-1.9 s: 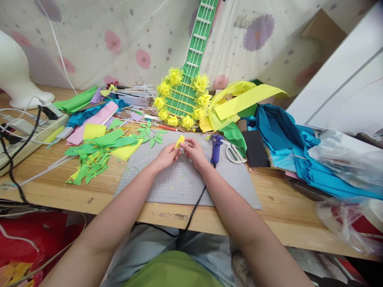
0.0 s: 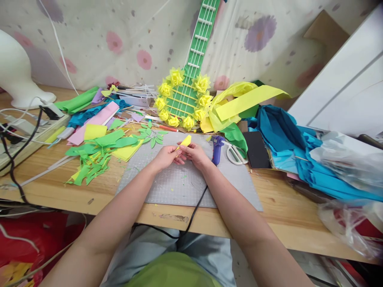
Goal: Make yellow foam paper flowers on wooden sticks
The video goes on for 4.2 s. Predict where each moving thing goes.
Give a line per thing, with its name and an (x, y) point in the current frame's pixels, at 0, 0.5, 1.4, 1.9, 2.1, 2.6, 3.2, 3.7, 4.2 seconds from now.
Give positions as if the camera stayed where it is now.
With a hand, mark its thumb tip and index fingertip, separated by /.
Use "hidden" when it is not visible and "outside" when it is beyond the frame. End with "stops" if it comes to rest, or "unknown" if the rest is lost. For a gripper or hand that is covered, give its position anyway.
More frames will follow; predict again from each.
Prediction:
yellow foam petal pieces: (185, 143) (184, 144) (184, 143) (185, 143) (184, 144) (174, 151) (171, 145) (165, 140) (158, 136)
left hand: (185, 149)/(184, 154) (185, 150)/(184, 155) (183, 150)/(184, 154) (181, 150)/(179, 158) (178, 150)/(175, 159) (179, 146)/(182, 153) (176, 148)/(177, 150) (170, 142)/(170, 145) (164, 139)/(164, 140)
right hand: (180, 146)/(179, 145) (183, 141)/(183, 146) (183, 144)/(189, 149) (185, 142)/(191, 148) (186, 141)/(191, 147) (174, 147)/(178, 150) (173, 141)/(176, 143) (197, 133)/(197, 128) unknown

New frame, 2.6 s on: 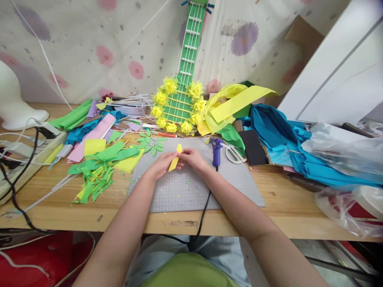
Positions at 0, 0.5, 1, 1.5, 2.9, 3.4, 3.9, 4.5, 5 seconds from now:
yellow foam petal pieces: (176, 158) (173, 152) (167, 148) (159, 144) (170, 146) (168, 144) (168, 144) (171, 150) (177, 152)
small white spool of thread: hidden hidden hidden hidden (181, 155) (180, 157) (187, 154) (194, 157) (190, 163)
left hand: (181, 153)/(184, 159) (177, 155)/(179, 157) (172, 149)/(172, 152) (165, 147)/(165, 148) (177, 153)/(176, 153) (174, 150)/(172, 151) (176, 149)/(172, 152) (175, 149)/(177, 153) (170, 142)/(183, 155)
right hand: (176, 154)/(179, 157) (174, 149)/(177, 150) (196, 137)/(195, 131) unknown

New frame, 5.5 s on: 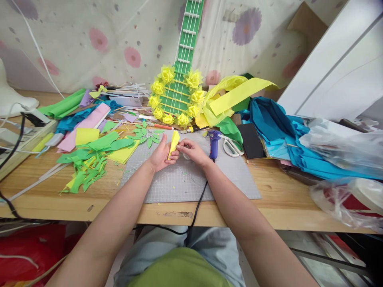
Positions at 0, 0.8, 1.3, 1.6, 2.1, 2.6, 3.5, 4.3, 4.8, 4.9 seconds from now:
small white spool of thread: (187, 155) (186, 154) (187, 156) (187, 156) (186, 156) (189, 155) (193, 150) (194, 150) (193, 151) (195, 154)
left hand: (166, 133)/(179, 146) (178, 153)/(177, 146) (177, 159)/(177, 148) (178, 159)/(177, 148) (178, 159)/(178, 147) (178, 147)/(179, 145) stops
right hand: (177, 146)/(181, 150) (176, 147)/(180, 148) (177, 146)/(182, 151) (176, 147)/(181, 151) (175, 148)/(177, 147) (178, 145)/(183, 147) (185, 140)/(189, 143) (188, 137)/(190, 141) (185, 137)/(189, 146) (184, 139)/(190, 148)

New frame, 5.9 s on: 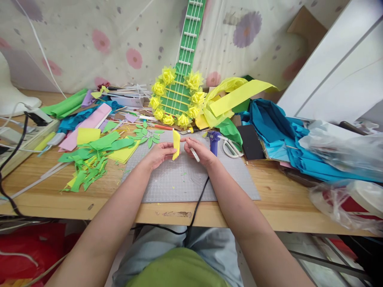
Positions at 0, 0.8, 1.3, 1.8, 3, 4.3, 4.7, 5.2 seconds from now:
small white spool of thread: (194, 154) (192, 158) (190, 158) (189, 157) (189, 153) (185, 156) stops
right hand: (186, 139)/(181, 142) (185, 139)/(176, 142) (183, 138)/(181, 152) (180, 148)/(183, 147) (181, 143)/(190, 140) (177, 146)/(180, 147) stops

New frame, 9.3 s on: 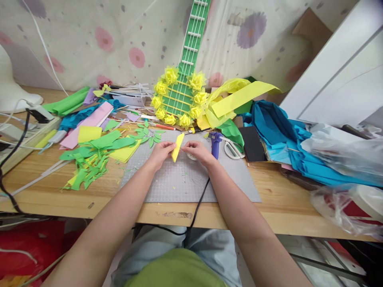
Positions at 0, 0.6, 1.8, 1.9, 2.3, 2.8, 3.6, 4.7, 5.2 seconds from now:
yellow foam petal pieces: (178, 147) (177, 146) (178, 147) (178, 147) (179, 149) (180, 149) (179, 150) (164, 143) (167, 145)
small white spool of thread: (191, 155) (191, 156) (189, 157) (189, 157) (189, 155) (191, 153) (190, 153) (174, 139) (174, 139)
left hand: (179, 144)/(178, 146) (180, 146)/(176, 145) (180, 144)/(178, 145) (180, 143)/(180, 145) (182, 145)/(182, 147) (182, 145)/(182, 147) (184, 152)/(182, 146) (168, 140)/(165, 140) (170, 144)/(166, 141)
right hand: (180, 148)/(187, 151) (180, 148)/(185, 151) (180, 149)/(181, 149) (180, 149)/(181, 149) (180, 144)/(184, 148) (184, 147)/(186, 148) (183, 149)/(186, 146) (206, 162)/(210, 165) (230, 151)/(232, 151)

